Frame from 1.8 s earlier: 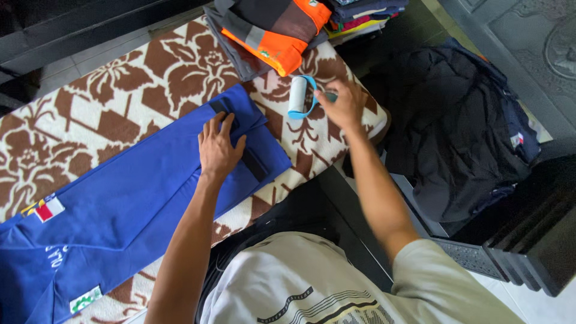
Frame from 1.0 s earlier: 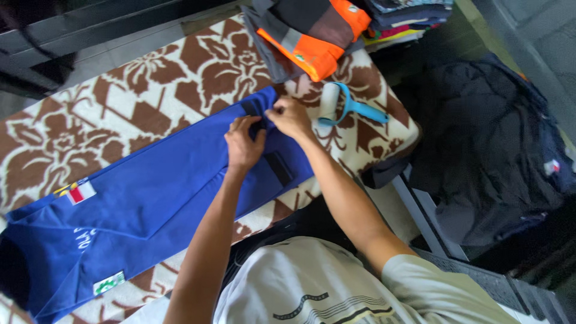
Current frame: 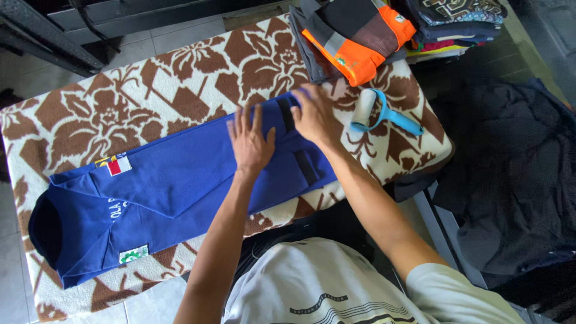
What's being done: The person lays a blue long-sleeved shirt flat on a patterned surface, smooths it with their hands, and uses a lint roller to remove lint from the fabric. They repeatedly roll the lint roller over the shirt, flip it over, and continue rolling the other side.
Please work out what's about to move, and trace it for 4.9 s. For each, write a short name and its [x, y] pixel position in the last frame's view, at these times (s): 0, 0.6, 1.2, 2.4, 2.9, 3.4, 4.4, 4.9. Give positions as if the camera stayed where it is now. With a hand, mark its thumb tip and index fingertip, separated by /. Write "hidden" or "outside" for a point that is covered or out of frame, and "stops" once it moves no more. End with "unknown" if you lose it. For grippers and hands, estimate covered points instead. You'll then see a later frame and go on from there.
lint roller with light blue handle: [380, 112] [380, 112] [380, 112] [381, 111] [260, 122] [343, 93] [316, 95] [292, 123]
left hand: [274, 129]/[255, 104] [216, 152]/[186, 134] [117, 187]/[80, 184] [246, 153]/[230, 131] stops
right hand: [293, 107]/[296, 90] [255, 124]/[256, 97] [244, 126]/[249, 97] [391, 124]/[400, 117] [256, 118]/[284, 114] [341, 91]/[362, 79] [315, 81]/[344, 88] [292, 112]/[311, 115]

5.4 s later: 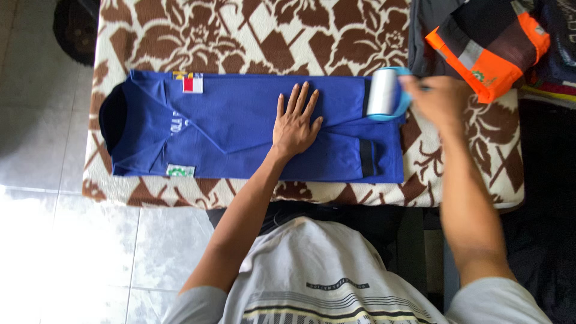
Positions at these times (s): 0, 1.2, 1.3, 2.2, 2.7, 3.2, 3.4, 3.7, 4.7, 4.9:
lint roller with light blue handle: [390, 93] [463, 136] stops
left hand: [320, 119]/[315, 90] [235, 106]/[206, 80] [228, 104]/[192, 74] [144, 96]/[112, 77] [151, 106]/[125, 93] [148, 98]/[116, 76] [149, 95]/[112, 73] [148, 94]/[115, 75] [237, 106]/[213, 81] [308, 116]/[298, 83]
right hand: [404, 79]/[419, 106] [357, 99]/[366, 86] [313, 107]/[325, 79] [339, 99]/[353, 72] [306, 105]/[314, 78] [221, 120]/[219, 89] [212, 120]/[211, 90] [210, 125]/[213, 91] [346, 92]/[352, 82] [386, 95]/[399, 85]

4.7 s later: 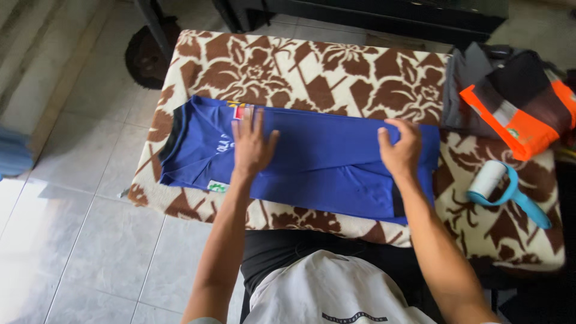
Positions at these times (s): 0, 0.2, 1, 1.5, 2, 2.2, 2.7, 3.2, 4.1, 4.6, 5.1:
blue long-sleeved shirt: [301, 159] [301, 159] [291, 155] [290, 158] [286, 157] [280, 156] [257, 151] [246, 151] stops
left hand: [277, 133]/[258, 110] [343, 148]/[336, 117] [390, 177]/[389, 143] [394, 177]/[394, 146] [401, 169]/[393, 142] [378, 145]/[383, 129] [297, 129]/[333, 116] [256, 148]/[271, 130] [274, 128]/[258, 123] [277, 118]/[266, 117] [266, 113]/[258, 112]
right hand: [382, 130]/[388, 121] [418, 136]/[432, 127] [408, 137]/[432, 137] [405, 149]/[415, 147] [410, 148]/[405, 145] [391, 144]/[381, 142] [340, 138]/[355, 111] [288, 154]/[296, 123] [280, 153]/[285, 126] [298, 157]/[305, 132] [288, 157]/[296, 131]

